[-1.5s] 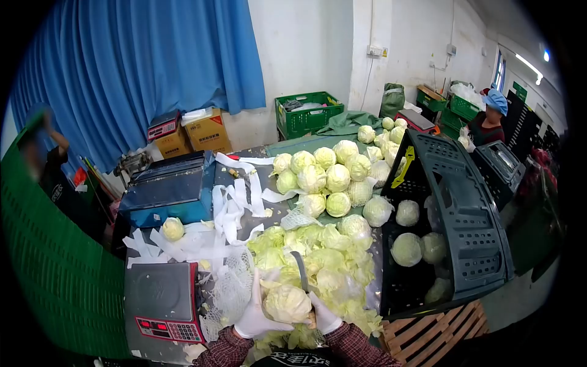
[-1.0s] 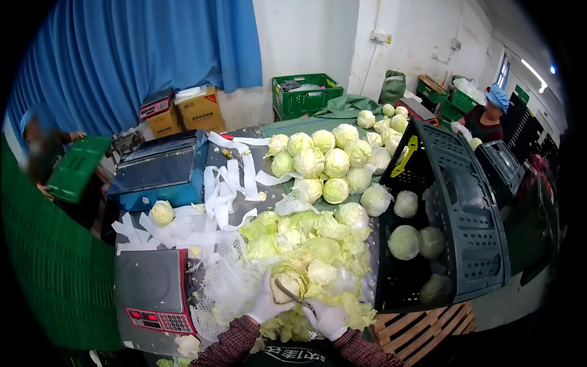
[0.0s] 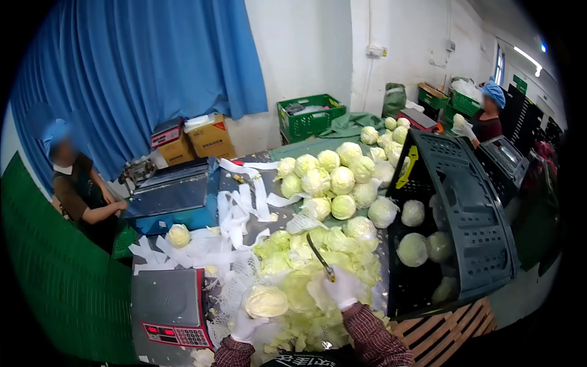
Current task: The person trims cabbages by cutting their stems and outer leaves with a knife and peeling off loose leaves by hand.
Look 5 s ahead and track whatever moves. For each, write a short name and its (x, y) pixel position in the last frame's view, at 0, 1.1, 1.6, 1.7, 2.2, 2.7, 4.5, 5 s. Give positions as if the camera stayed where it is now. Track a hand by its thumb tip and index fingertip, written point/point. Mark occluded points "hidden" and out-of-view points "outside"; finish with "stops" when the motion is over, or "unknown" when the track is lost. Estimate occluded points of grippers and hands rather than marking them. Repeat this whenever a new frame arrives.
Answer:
curved knife: (320, 258) (310, 275) (277, 275) (295, 252) (353, 272) (372, 239) hidden hidden
small pale cabbage: (266, 302) (262, 298) (253, 289) (255, 291) (201, 245) (209, 244) stops
heap of loose cabbage leaves: (312, 273) (312, 273) (312, 273) (312, 273) (312, 273) (312, 273) (272, 263) hidden
bunch of white foam nets and wrappers: (234, 289) (234, 289) (234, 289) (234, 289) (234, 289) (234, 289) (244, 276) hidden
left hand: (274, 319)/(254, 285) (268, 309)/(251, 283) (263, 300)/(239, 273) (263, 301)/(243, 276) (187, 235)/(199, 236) (226, 289)/(212, 280) (274, 301)/(247, 275) unknown
right hand: (323, 278)/(328, 270) (311, 295)/(318, 289) (268, 281)/(275, 276) (281, 276)/(286, 274) (345, 290)/(346, 286) (366, 260)/(368, 245) (289, 236)/(289, 221) unknown

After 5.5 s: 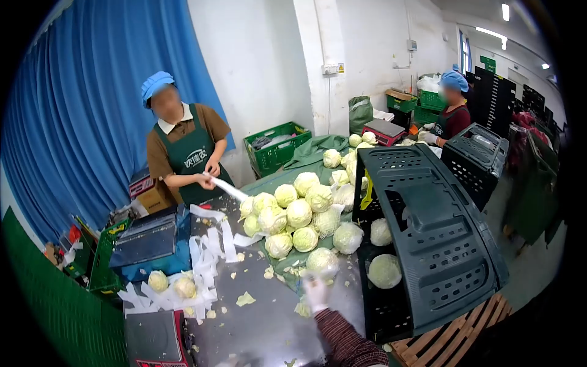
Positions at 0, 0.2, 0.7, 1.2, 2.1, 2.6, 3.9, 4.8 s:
curved knife: hidden hidden (325, 298) (269, 349) (265, 335) (271, 329) hidden (299, 281)
leafy green cabbage: (322, 263) (321, 266) (297, 300) (263, 345) (250, 354) (259, 354) (239, 339) (231, 343)
white foam net sleeve: (322, 263) (321, 266) (297, 300) (263, 345) (250, 354) (260, 352) (236, 318) (283, 308)
left hand: outside/(241, 363) (303, 300)/(288, 275) (295, 317)/(279, 289) (271, 357)/(242, 341) outside/(235, 351) (262, 357)/(244, 348) (214, 347)/(228, 321) (209, 348)/(227, 329)
right hand: (303, 280)/(305, 275) (330, 271)/(343, 264) (313, 309)/(312, 305) (283, 361)/(286, 355) (263, 351)/(271, 341) (263, 346)/(265, 346) (260, 332)/(263, 326) (303, 301)/(309, 284)

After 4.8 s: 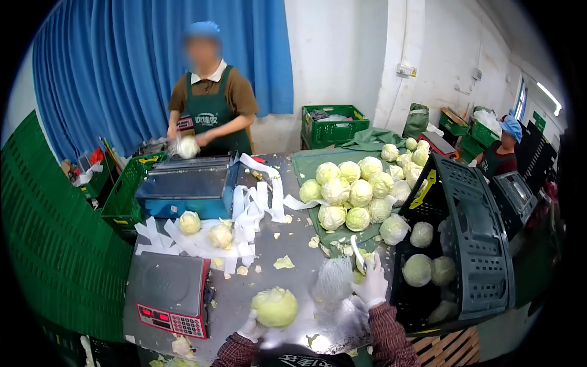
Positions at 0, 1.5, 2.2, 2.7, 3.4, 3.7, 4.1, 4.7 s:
curved knife: (359, 256) (300, 299) (317, 291) (329, 284) (316, 294) (294, 296) (302, 307) (298, 310)
leafy green cabbage: (274, 307) (290, 318) (282, 315) (280, 315) (273, 311) (282, 308) (294, 307) (289, 311)
white foam net sleeve: (333, 280) (328, 265) stops
left hand: (255, 310)/(271, 291) (294, 336)/(279, 309) (289, 332)/(264, 295) (277, 322)/(268, 298) (259, 312)/(274, 302) (285, 325)/(275, 313) (303, 322)/(284, 295) (298, 325)/(278, 300)
right hand: (356, 277)/(367, 261) (295, 317)/(307, 302) (291, 321)/(301, 298) (324, 303)/(334, 291) (310, 311)/(322, 292) (288, 319)/(297, 298) (308, 321)/(312, 315) (327, 292)/(329, 293)

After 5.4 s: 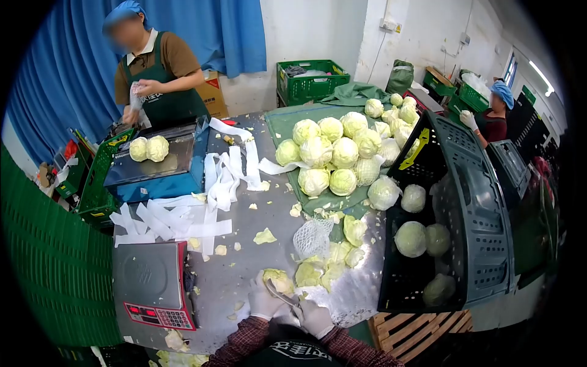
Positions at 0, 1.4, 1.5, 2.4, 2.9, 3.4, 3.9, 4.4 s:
curved knife: (280, 295) (320, 262) (307, 273) (305, 263) (276, 293) (296, 269) (312, 250) hidden
leafy green cabbage: (277, 284) (281, 291) (284, 291) (286, 296) (271, 287) (270, 290) (238, 286) (281, 289)
left hand: (292, 296)/(261, 271) (295, 305)/(266, 277) (296, 307)/(268, 279) (295, 312)/(272, 282) (282, 301)/(255, 275) (281, 306)/(255, 279) (212, 292)/(235, 269) (269, 331)/(240, 267)
right hand: (293, 309)/(299, 306) (320, 277)/(322, 276) (304, 281)/(306, 276) (305, 271)/(309, 261) (288, 309)/(292, 291) (287, 288)/(304, 259) (309, 274)/(318, 255) (293, 296)/(288, 277)

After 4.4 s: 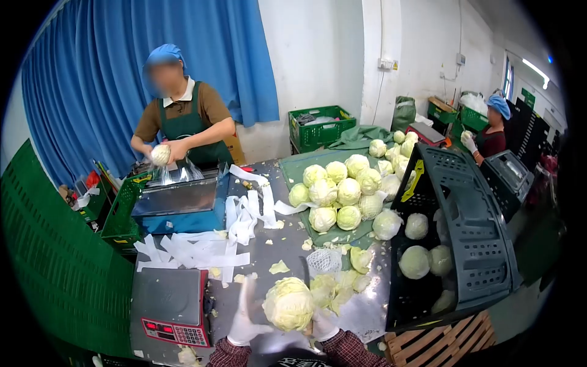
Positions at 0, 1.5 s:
leafy green cabbage: (289, 304) (181, 302)
left hand: (276, 335)/(254, 285) (195, 314)/(169, 293)

